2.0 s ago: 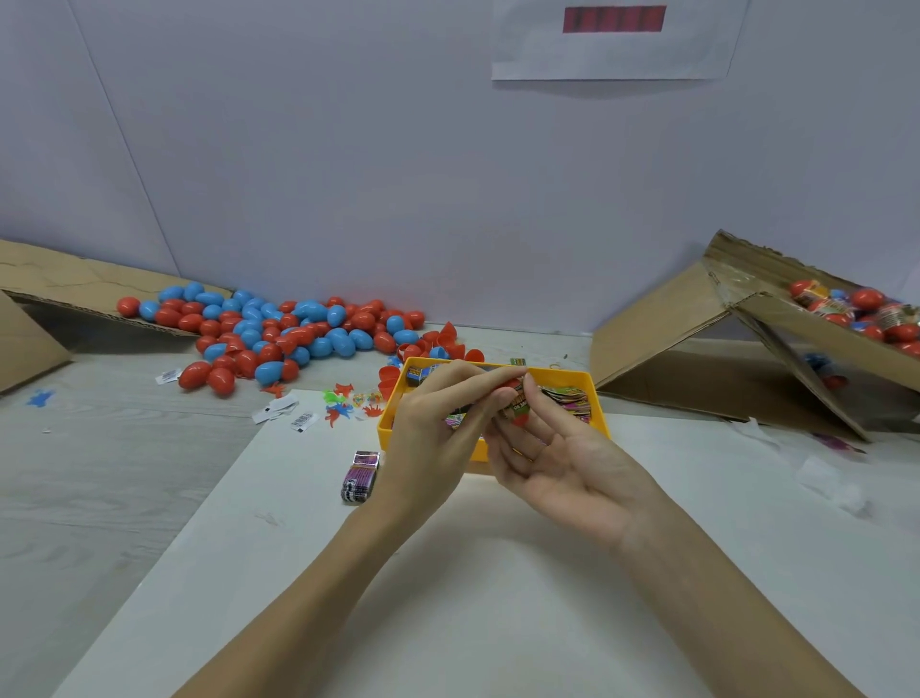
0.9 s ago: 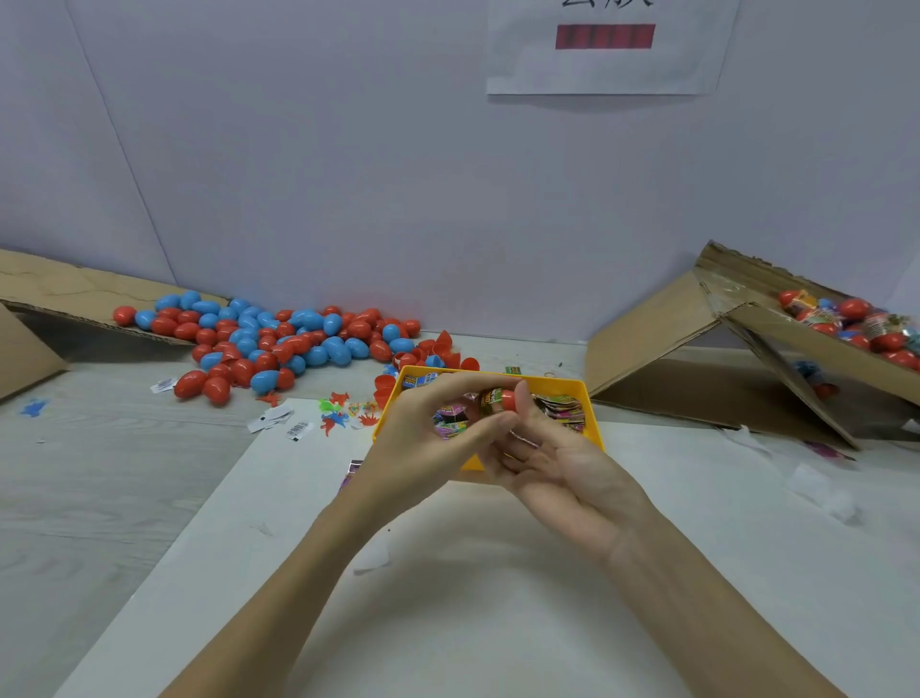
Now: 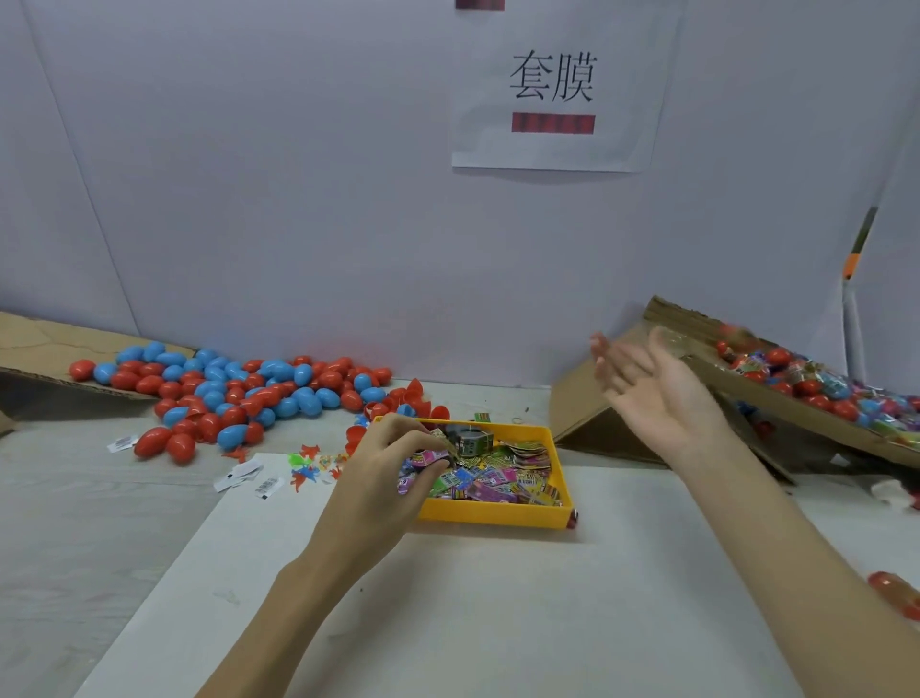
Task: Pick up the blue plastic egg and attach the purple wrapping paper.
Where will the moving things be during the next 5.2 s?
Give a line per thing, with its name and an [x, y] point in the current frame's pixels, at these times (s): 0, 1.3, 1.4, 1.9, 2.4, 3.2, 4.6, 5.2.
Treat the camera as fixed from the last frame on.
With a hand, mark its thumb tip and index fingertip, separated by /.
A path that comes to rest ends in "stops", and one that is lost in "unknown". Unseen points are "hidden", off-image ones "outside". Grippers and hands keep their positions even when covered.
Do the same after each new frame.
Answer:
blue plastic egg: hidden [333, 416] [351, 425] [467, 460] [477, 456] [429, 443] [440, 451] [462, 462]
left hand: [441, 467]/[446, 444] [353, 419]/[336, 404] [374, 424]/[355, 408] [461, 477]/[467, 414] [468, 456]/[472, 435] [416, 426]/[423, 421] [431, 436]/[436, 427] [462, 458]/[463, 441]
right hand: [649, 327]/[609, 336] [527, 442]/[507, 446] [526, 443]/[506, 447] [488, 463]/[483, 424] [496, 453]/[495, 440] [480, 490]/[470, 500] [506, 461]/[503, 459] [503, 452]/[498, 449]

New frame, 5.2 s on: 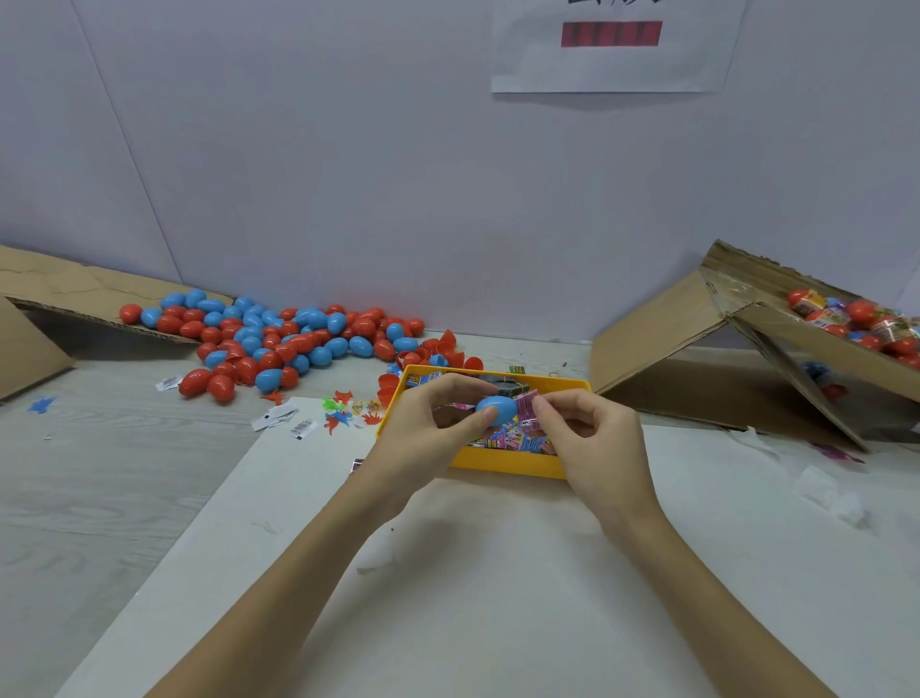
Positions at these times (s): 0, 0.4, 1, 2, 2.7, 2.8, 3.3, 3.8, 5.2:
blue plastic egg: [496, 410] [500, 414] [503, 405] [504, 396] [514, 397] [515, 398] [517, 399] [519, 406] [518, 422]
purple printed wrapper: [526, 407] [521, 409] [523, 393] [524, 395] [529, 404] [531, 406] [521, 409] [521, 409] [507, 427]
left hand: [496, 406]/[498, 388] [505, 417]/[504, 390] [511, 413]/[502, 384] [521, 418]/[507, 368] [517, 417]/[511, 364] [512, 416]/[515, 361] [507, 396]/[531, 372] [506, 394]/[528, 375] [518, 436]/[528, 399]
right hand: [540, 401]/[535, 399] [539, 401]/[529, 400] [532, 401]/[532, 384] [527, 403]/[524, 382] [533, 401]/[520, 388] [534, 400]/[516, 388] [522, 393]/[495, 401] [525, 393]/[497, 403] [508, 425]/[514, 395]

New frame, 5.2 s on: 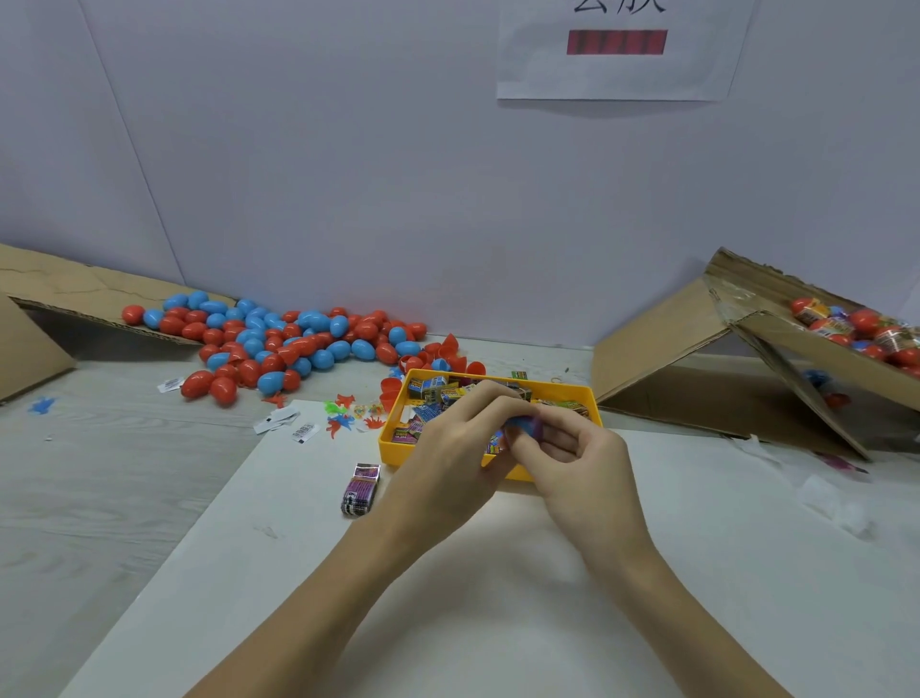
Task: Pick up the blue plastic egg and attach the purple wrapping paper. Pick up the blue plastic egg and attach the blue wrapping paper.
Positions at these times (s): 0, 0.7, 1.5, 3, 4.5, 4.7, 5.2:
blue plastic egg: [270, 383] [270, 383] [270, 383] [508, 411] [474, 408] [475, 409] [485, 413]
left hand: [522, 443]/[532, 406] [517, 442]/[521, 394] [449, 390]/[450, 383] [490, 390]/[501, 394] [472, 383]/[477, 388] [471, 386]/[479, 392] [488, 405]/[488, 391]
right hand: [512, 431]/[518, 401] [525, 426]/[519, 409] [564, 393]/[537, 402] [496, 432]/[514, 380] [541, 426]/[534, 387] [541, 429]/[541, 417] [537, 416]/[527, 418]

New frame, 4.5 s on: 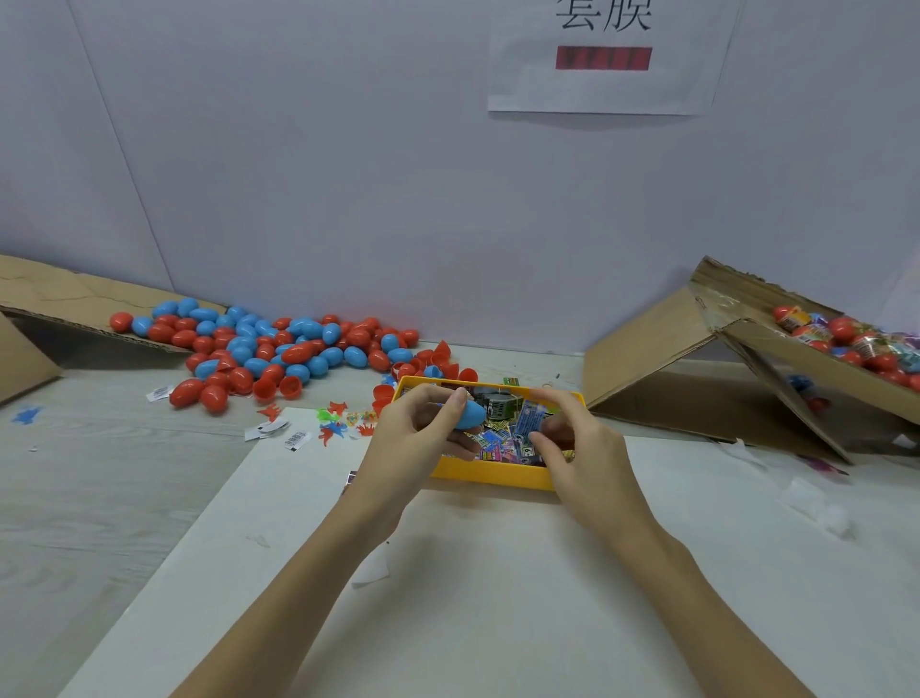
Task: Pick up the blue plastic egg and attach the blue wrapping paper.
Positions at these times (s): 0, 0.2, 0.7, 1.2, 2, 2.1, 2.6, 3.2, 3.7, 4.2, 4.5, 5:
blue plastic egg: [467, 414] [468, 415] [478, 420] [482, 418] [484, 419] [487, 414] [490, 412] [489, 409] [491, 408] [500, 411] [505, 415] [504, 423]
blue printed wrapper: [532, 420] [530, 426] [518, 423] [509, 432] [514, 420] [517, 414] [508, 409] [507, 408] [511, 410] [517, 415] [521, 418] [517, 429]
left hand: [464, 390]/[470, 395] [464, 393]/[472, 398] [480, 412]/[480, 397] [481, 408]/[485, 393] [491, 413]/[492, 394] [493, 417]/[490, 390] [490, 414]/[493, 389] [489, 411]/[489, 382] [497, 426]/[489, 375] [508, 425]/[504, 381] [500, 424]/[500, 382] [508, 429]/[509, 383]
right hand: [533, 432]/[526, 393] [533, 435]/[532, 423] [529, 423]/[519, 425] [514, 436]/[503, 437] [510, 427]/[505, 425] [511, 425]/[509, 417] [514, 419]/[517, 398] [506, 423]/[514, 399] [516, 409]/[509, 400] [524, 408]/[515, 403] [528, 404]/[520, 398] [521, 410]/[512, 409]

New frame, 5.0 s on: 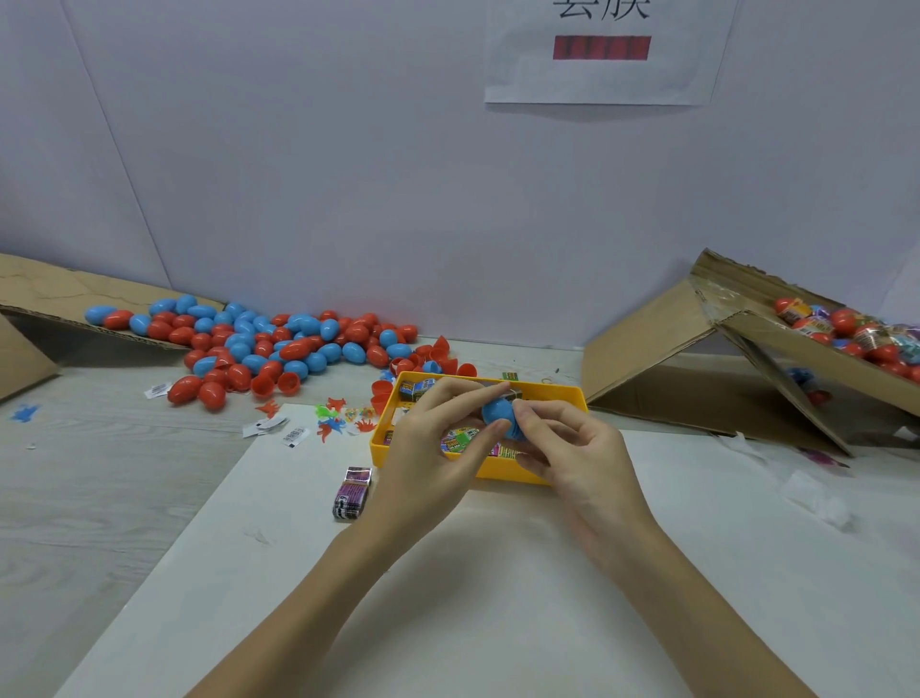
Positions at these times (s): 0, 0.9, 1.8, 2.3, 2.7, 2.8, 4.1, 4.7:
blue printed wrapper: [515, 423] [514, 433] [508, 431] [510, 412] [503, 408] [506, 410] [511, 420] [502, 429]
left hand: [506, 423]/[507, 377] [506, 430]/[502, 377] [493, 406]/[507, 385] [495, 403]/[498, 390] [501, 418]/[499, 376] [501, 414]/[500, 378] [502, 440]/[509, 393] [510, 452]/[511, 414]
right hand: [519, 405]/[510, 403] [512, 400]/[490, 404] [507, 391]/[468, 410] [492, 422]/[505, 392] [518, 401]/[506, 390] [520, 403]/[505, 392] [491, 428]/[513, 395] [484, 430]/[501, 408]

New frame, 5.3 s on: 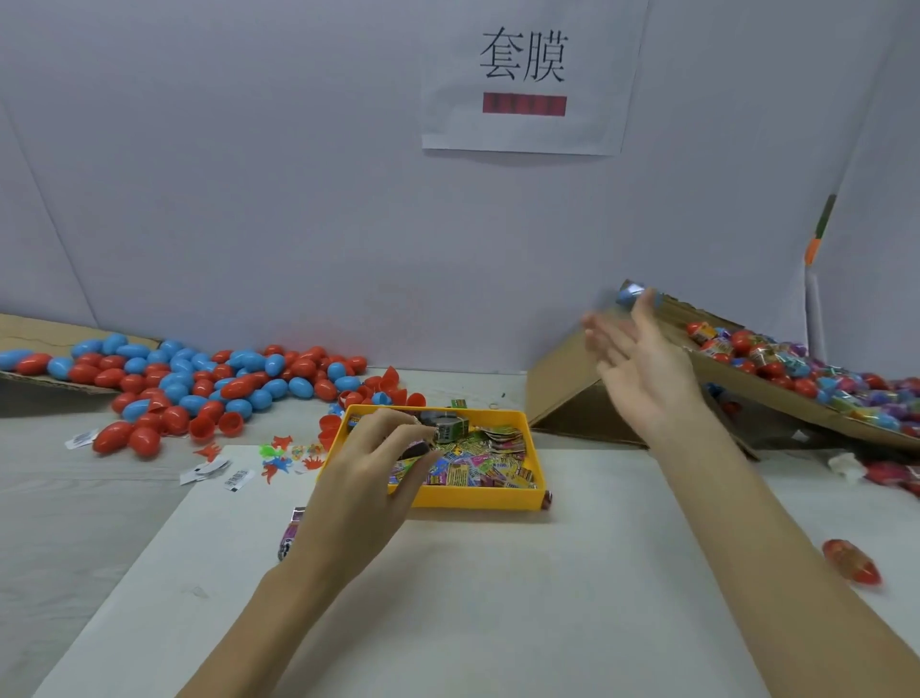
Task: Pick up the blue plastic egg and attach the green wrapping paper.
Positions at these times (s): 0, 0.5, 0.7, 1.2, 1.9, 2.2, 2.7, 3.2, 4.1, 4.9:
blue plastic egg: [632, 295] [701, 337] stops
blue printed wrapper: [632, 294] [705, 335] stops
blue plastic egg: [300, 387] [300, 387] [317, 394] [362, 413] [437, 444] [442, 449] [395, 427] [402, 435] [406, 457] [430, 447]
left hand: [435, 457]/[430, 430] [368, 418]/[364, 418] [314, 383]/[309, 378] [310, 397]/[305, 389] [431, 447]/[437, 420] [421, 429]/[445, 426] [375, 407]/[397, 412] [382, 409]/[402, 419] [437, 447]/[436, 441] [442, 449]/[431, 427]
right hand: [638, 295]/[606, 307] [510, 427]/[493, 433] [509, 429]/[493, 435] [500, 430]/[486, 437] [453, 463]/[447, 403] [447, 461]/[446, 423] [456, 461]/[449, 462] [464, 468]/[453, 457] [474, 454]/[474, 428] [487, 439]/[492, 415]

